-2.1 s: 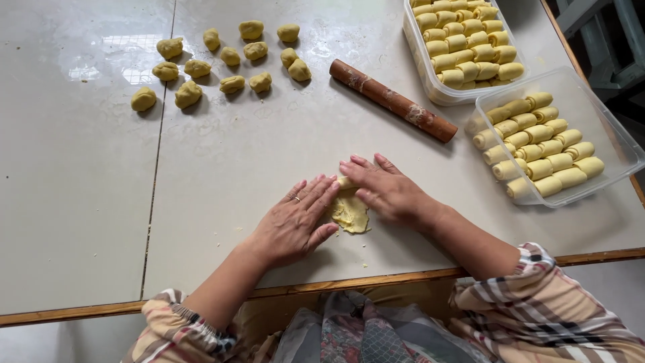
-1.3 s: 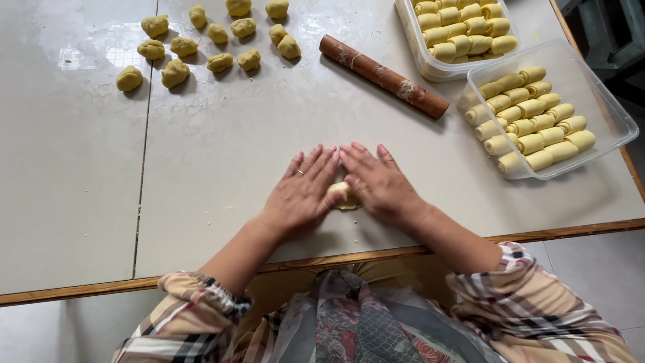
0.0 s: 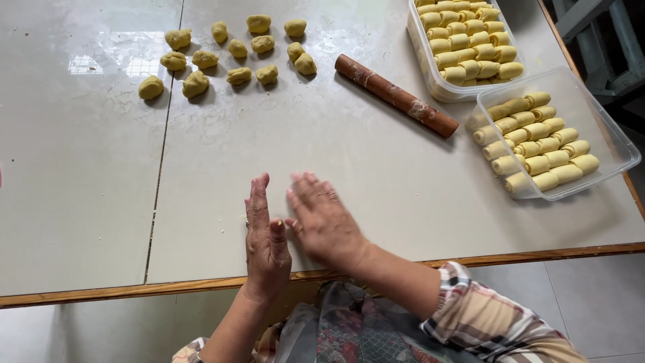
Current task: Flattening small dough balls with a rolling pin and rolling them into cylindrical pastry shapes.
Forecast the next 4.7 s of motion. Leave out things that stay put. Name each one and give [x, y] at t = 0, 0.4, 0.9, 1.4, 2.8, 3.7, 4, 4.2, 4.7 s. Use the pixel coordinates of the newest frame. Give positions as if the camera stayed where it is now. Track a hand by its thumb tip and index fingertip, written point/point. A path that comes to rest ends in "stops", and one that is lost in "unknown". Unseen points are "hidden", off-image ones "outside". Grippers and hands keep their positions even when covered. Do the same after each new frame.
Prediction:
wooden rolling pin: [396, 96] [396, 96] [396, 96] [396, 96] [390, 156] [391, 170] [389, 182] [385, 182] [386, 168]
yellow pastry dough piece: [352, 203] [354, 192] [357, 178] [354, 178] [345, 186] [345, 186] [345, 186] [341, 182] [338, 178]
left hand: [279, 225]/[262, 180] [278, 225]/[262, 179] [347, 233]/[307, 193] [389, 224]/[342, 177] [331, 200]/[331, 171] [304, 201]/[290, 167] [333, 161]/[320, 131] [337, 148]/[318, 124] [317, 122]/[291, 100]
right hand: [281, 222]/[285, 192] [287, 220]/[297, 182] [386, 149]/[379, 131] [368, 181]/[358, 157] [407, 184]/[484, 151] [387, 185]/[366, 146] [362, 190]/[350, 158] [356, 179]/[348, 149] [351, 179]/[346, 161]

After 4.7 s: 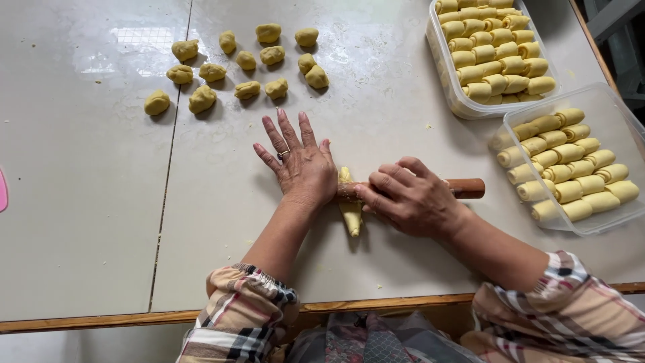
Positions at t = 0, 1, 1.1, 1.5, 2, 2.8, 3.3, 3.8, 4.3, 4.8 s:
wooden rolling pin: [400, 191] [386, 151] [389, 156] [387, 137] [394, 206] [400, 229] [405, 265] [400, 216] [384, 203] [387, 230]
yellow pastry dough piece: [349, 204] [346, 194] [346, 194] [346, 189] [347, 189] [349, 206] [350, 214] [349, 225] [346, 212] [346, 210]
left hand: [328, 141]/[301, 117] [328, 107]/[303, 77] [326, 104]/[301, 72] [304, 79]/[279, 47] [349, 172]/[333, 148] [369, 312]/[346, 241] [369, 339]/[352, 273] [325, 257]/[323, 209] [339, 178]/[322, 156] [356, 259]/[326, 212]
right hand: [363, 209]/[358, 188] [361, 167]/[355, 128] [357, 166]/[357, 138] [359, 113]/[364, 116] [362, 209]/[368, 177] [385, 253]/[379, 229] [397, 276]/[392, 246] [387, 227]/[382, 206] [358, 183]/[359, 172] [359, 246]/[364, 203]

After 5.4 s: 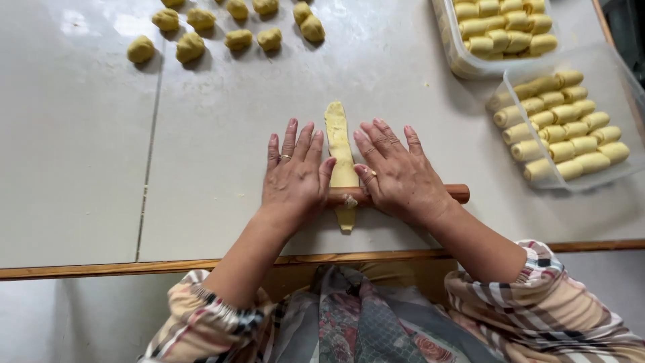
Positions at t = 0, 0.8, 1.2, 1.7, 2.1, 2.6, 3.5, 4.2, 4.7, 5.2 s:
wooden rolling pin: [383, 196] [389, 227] [389, 173] [377, 139] [371, 133] [376, 116] [381, 74] [400, 76] stops
yellow pastry dough piece: [342, 167] [345, 170] [344, 177] [344, 173] [343, 173] [344, 175] [343, 175] [342, 175] [342, 181] [342, 181]
left hand: [339, 161]/[320, 136] [360, 286]/[335, 210] [347, 189]/[319, 127] [346, 115]/[318, 81] [334, 94]/[303, 59] [342, 88]/[320, 65] [296, 37]/outside [317, 102]/[319, 90] [331, 106]/[327, 99] [331, 117]/[326, 110]
right hand: [355, 170]/[356, 137] [381, 245]/[365, 215] [376, 185]/[363, 155] [348, 126]/[348, 101] [368, 132]/[363, 111] [357, 116]/[361, 96] [358, 80]/[367, 67] [342, 110]/[340, 107] [341, 109]/[340, 99] [340, 113]/[342, 113]

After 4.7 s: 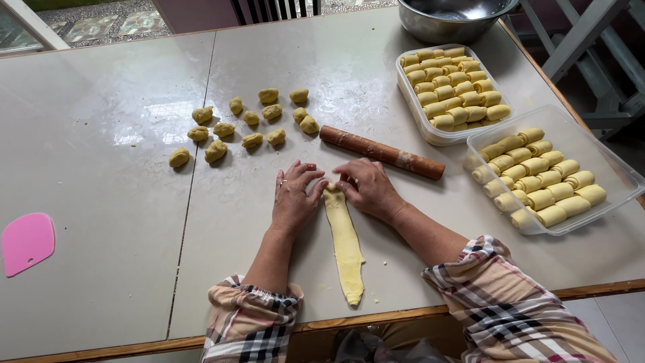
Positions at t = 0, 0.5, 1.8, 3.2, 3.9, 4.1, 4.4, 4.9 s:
yellow pastry dough piece: [345, 245] [345, 245] [346, 252] [349, 257] [351, 270] [351, 272] [351, 279] [353, 299]
left hand: [328, 181]/[325, 176] [330, 191]/[325, 185] [334, 211]/[330, 189] [345, 241]/[340, 228] [348, 264]/[342, 249] [349, 269]/[343, 257] [354, 293]/[346, 262] [364, 324]/[350, 283]
right hand: [337, 183]/[335, 176] [336, 186]/[338, 186] [341, 214]/[339, 207] [344, 242]/[347, 232] [352, 257]/[351, 247] [353, 275]/[353, 257] [357, 283]/[358, 270] [359, 313]/[355, 290]

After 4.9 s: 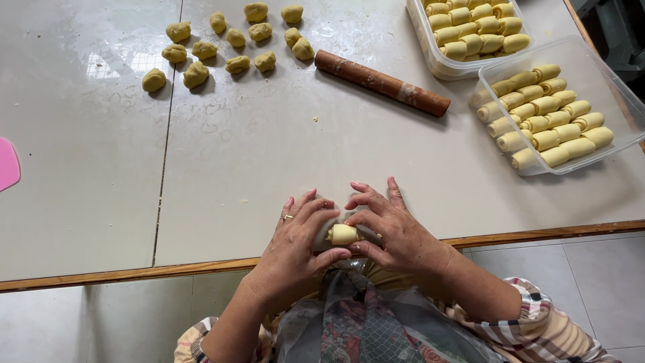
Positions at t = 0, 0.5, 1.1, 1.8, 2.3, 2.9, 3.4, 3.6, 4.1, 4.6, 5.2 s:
wooden rolling pin: [382, 83] [382, 83] [382, 83] [382, 83] [382, 83] [382, 83] [382, 83] [382, 83] [382, 92] [417, 102] [411, 122]
yellow pastry dough piece: [343, 234] [350, 241] [357, 214] [381, 208] [502, 108] [493, 88] [491, 84] stops
yellow dough ball: [265, 61] [265, 61] [265, 61] [265, 61] [265, 61] [265, 61] [265, 61] [265, 61] [260, 64] [290, 96] [339, 149]
left hand: [353, 258]/[341, 219] [358, 270]/[335, 208] [362, 218]/[364, 199] [385, 205]/[391, 193] [396, 178]/[392, 159] [363, 182]/[352, 157] [361, 187]/[348, 159] [339, 164]/[339, 145] [270, 74]/[268, 53] [343, 153]/[346, 141] [353, 160]/[328, 132]
right hand: [348, 248]/[345, 226] [364, 246]/[356, 232] [366, 231]/[360, 192] [367, 239]/[395, 172] [479, 125]/[505, 107] [493, 78]/[495, 76] [478, 84]/[487, 85] [506, 57]/[508, 43] [380, 104]/[368, 74] [418, 118]/[420, 84] [407, 138]/[398, 99]

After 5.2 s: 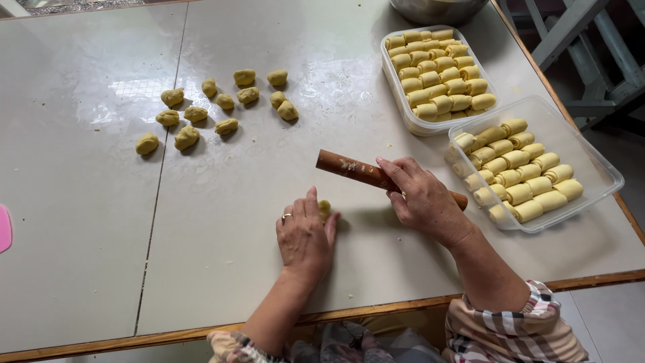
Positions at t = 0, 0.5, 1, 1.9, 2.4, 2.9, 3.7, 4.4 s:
wooden rolling pin: [392, 180] [399, 179] [378, 215] [360, 200] [359, 196] [353, 177] [339, 212] [335, 233]
left hand: [338, 216]/[313, 191] [350, 188]/[330, 168] [249, 178]/[248, 151] [307, 160]/[286, 144] [323, 180]/[311, 159] [308, 136]/[287, 120] [306, 150]/[293, 133] [330, 247]/[307, 202]
right hand: [389, 194]/[378, 159] [394, 191]/[384, 160] [363, 223]/[349, 197] [333, 193]/[332, 166] [337, 198]/[333, 169] [326, 152]/[327, 129] [316, 192]/[324, 178] [320, 251]/[321, 211]

